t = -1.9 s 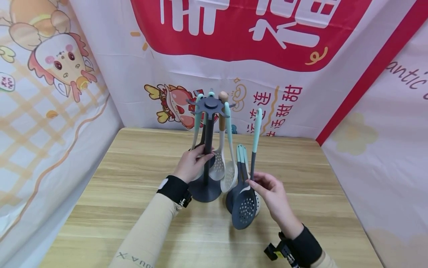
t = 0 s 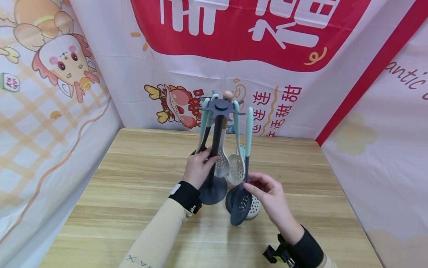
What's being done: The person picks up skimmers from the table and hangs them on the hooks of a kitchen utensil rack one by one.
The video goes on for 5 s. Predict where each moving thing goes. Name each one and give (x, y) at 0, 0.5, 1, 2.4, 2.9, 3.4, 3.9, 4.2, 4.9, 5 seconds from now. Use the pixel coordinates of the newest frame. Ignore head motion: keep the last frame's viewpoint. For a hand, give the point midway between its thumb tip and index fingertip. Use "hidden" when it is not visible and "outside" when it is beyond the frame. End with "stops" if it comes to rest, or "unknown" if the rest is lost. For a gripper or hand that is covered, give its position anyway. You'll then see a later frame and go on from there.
dark gray skimmer with mint handle: (247, 171) (246, 171) (246, 171) (240, 167) (238, 166) (237, 165) (235, 164) stops
right hand: (242, 180) (242, 180) (242, 180) (238, 177) (234, 177) (233, 175) (231, 173) (231, 172) stops

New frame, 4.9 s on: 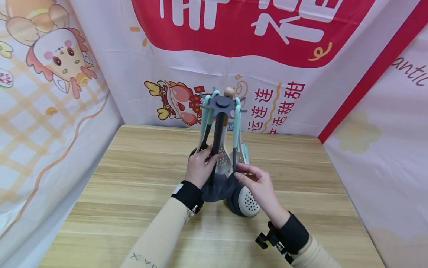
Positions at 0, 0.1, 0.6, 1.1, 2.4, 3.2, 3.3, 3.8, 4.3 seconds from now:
white skimmer with mint handle: (249, 199) (249, 199) (249, 199) (249, 199) (251, 187) (252, 185) (252, 185) (253, 184) (256, 183)
right hand: (233, 169) (234, 168) (235, 169) (245, 170) (250, 179) (244, 179) (245, 180) (247, 181) (250, 183)

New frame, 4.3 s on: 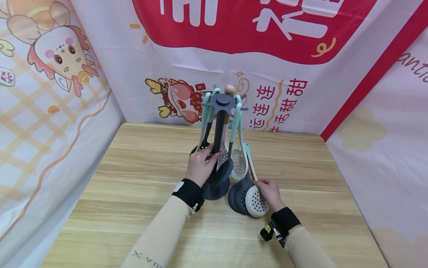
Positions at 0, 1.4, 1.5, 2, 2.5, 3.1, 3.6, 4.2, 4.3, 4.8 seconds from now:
white skimmer with mint handle: (256, 181) (262, 172) (260, 172) (258, 168) (260, 164) (259, 163) (252, 163) (243, 164) stops
left hand: (218, 149) (216, 145) (216, 144) (218, 146) (217, 138) stops
right hand: (252, 180) (256, 171) (255, 171) (252, 172) (254, 172) (252, 172) (246, 175) (240, 178) stops

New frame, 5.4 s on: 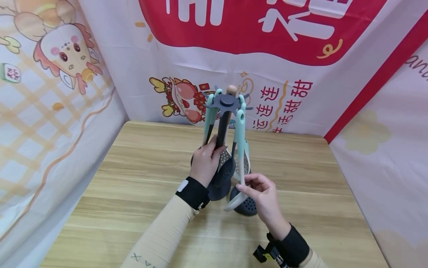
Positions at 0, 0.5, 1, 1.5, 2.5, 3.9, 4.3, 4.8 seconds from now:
white skimmer with mint handle: (241, 167) (241, 166) (238, 165) (233, 161) (230, 157) stops
dark gray skimmer with mint handle: (248, 204) (248, 204) (248, 204) (248, 204) (248, 204) (248, 182) (248, 180) (249, 178)
right hand: (238, 182) (236, 182) (234, 180) (229, 178) (234, 175) (247, 176) stops

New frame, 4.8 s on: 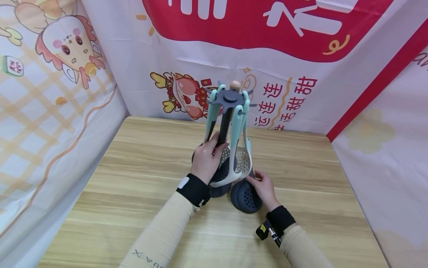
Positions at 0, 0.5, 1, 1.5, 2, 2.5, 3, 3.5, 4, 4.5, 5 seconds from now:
dark gray skimmer with mint handle: (251, 177) (252, 176) (254, 176) (257, 175) (261, 170) (257, 164) (259, 162) (261, 159) (263, 157) (260, 157) (250, 161)
right hand: (248, 173) (247, 175) (249, 176) (254, 177) (257, 172) (253, 166) (255, 166) (257, 164) (257, 165) (254, 167) (246, 174)

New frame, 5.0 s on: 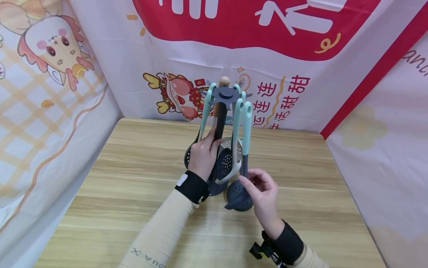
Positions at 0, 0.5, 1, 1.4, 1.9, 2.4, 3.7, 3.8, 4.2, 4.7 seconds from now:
dark gray skimmer with mint handle: (245, 161) (240, 161) (238, 160) (238, 160) (237, 160) (236, 159) (228, 154) (228, 154) (225, 151) (225, 151)
right hand: (241, 174) (235, 175) (233, 174) (234, 174) (233, 173) (233, 172) (223, 169) (223, 169) (229, 164) (237, 161)

